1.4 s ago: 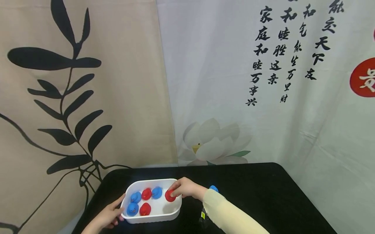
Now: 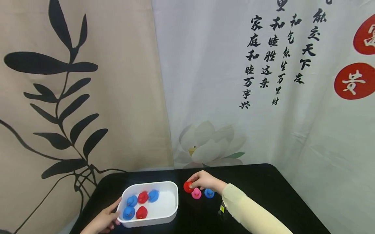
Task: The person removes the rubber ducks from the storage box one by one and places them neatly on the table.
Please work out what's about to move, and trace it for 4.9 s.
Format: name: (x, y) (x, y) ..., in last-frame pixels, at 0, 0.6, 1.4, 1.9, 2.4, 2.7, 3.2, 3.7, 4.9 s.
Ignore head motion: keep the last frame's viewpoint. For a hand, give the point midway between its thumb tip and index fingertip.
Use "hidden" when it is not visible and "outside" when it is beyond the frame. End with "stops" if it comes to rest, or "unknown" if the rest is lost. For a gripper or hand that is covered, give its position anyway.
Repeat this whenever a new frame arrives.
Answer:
red rubber duck: (189, 187) (198, 183) (211, 182) (215, 184) (219, 187) (222, 188) (223, 189) stops
right hand: (185, 184) (194, 181) (207, 179) (212, 182) (215, 184) (217, 186) (219, 187) (219, 189) (219, 192)

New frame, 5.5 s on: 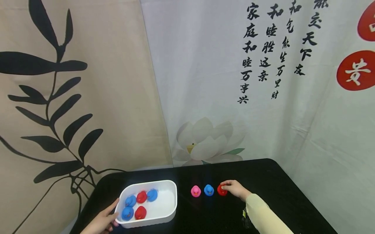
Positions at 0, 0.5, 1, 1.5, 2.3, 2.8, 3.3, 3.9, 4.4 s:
right hand: (218, 186) (213, 175) (191, 171) (168, 176) (152, 185) (148, 191) stops

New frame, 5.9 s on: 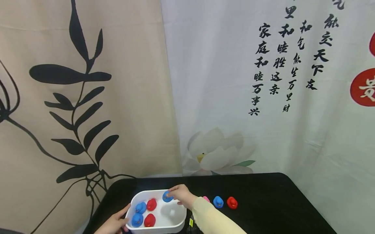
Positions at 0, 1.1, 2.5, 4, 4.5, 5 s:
blue rubber duck: (168, 196) (195, 189) (224, 184) (240, 188) (243, 191) (246, 197)
right hand: (163, 194) (191, 186) (221, 180) (236, 184) (238, 188) (241, 193)

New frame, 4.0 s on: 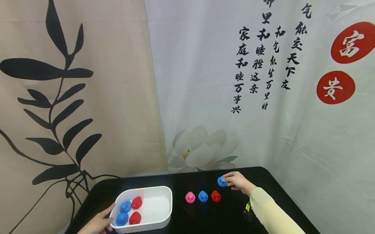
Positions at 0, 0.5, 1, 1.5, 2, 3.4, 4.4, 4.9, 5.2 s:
blue rubber duck: (223, 181) (225, 185) (228, 190) (231, 192) (232, 194) (229, 193) stops
right hand: (220, 179) (222, 182) (224, 187) (227, 190) (227, 193) (228, 188) (187, 177) (165, 183) (155, 187)

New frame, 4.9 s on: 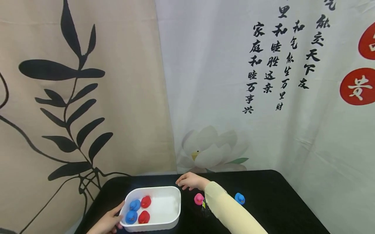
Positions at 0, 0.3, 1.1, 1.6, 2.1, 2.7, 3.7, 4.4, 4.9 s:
red rubber duck: (144, 217) (144, 217) (144, 217) (144, 217) (144, 217) (143, 219) (144, 218) (147, 210) (152, 207)
right hand: (174, 184) (164, 187) (145, 204) (141, 208) (138, 213) (137, 217) (139, 216) (142, 208) (147, 205)

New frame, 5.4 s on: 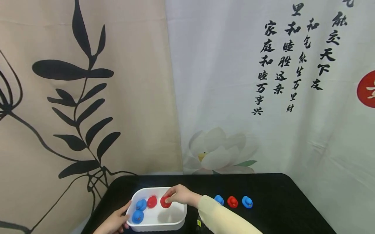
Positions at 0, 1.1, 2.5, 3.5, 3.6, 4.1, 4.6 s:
red rubber duck: (166, 202) (189, 196) (207, 204) (208, 215) (208, 215) (207, 219) (207, 220)
right hand: (162, 200) (185, 194) (203, 200) (204, 211) (203, 212) (203, 216) (202, 216)

